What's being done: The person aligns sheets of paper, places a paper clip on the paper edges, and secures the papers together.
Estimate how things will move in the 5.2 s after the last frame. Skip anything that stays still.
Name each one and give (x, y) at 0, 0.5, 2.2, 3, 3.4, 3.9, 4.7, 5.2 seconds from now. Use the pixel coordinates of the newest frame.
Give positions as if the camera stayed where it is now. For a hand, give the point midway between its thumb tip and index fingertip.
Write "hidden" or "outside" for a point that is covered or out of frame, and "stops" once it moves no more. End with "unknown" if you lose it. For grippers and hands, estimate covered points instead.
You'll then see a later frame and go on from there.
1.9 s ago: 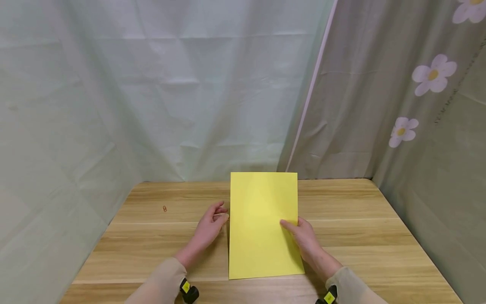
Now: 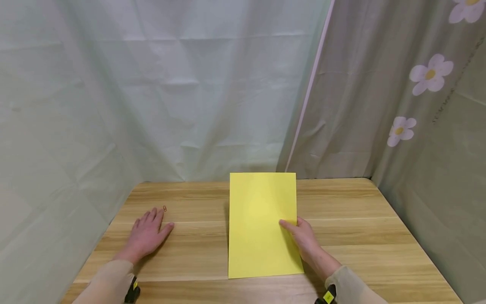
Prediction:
red paper clip: (165, 208) (165, 208) (182, 209) (201, 210) (210, 212) (216, 214) stops
left hand: (159, 217) (161, 216) (177, 217) (195, 219) (201, 221) (208, 223) (206, 219) (206, 215)

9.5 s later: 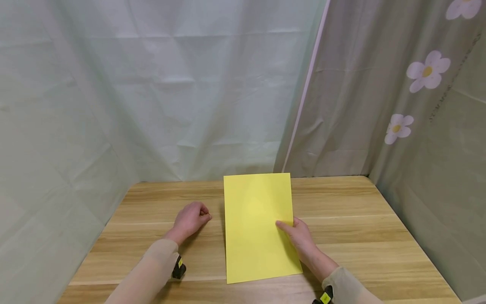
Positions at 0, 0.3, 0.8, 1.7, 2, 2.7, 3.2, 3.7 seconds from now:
red paper clip: hidden hidden hidden (209, 211) (210, 207) (212, 195) (214, 189) hidden
left hand: (200, 216) (200, 216) (201, 214) (198, 212) (199, 209) (200, 196) (203, 191) unknown

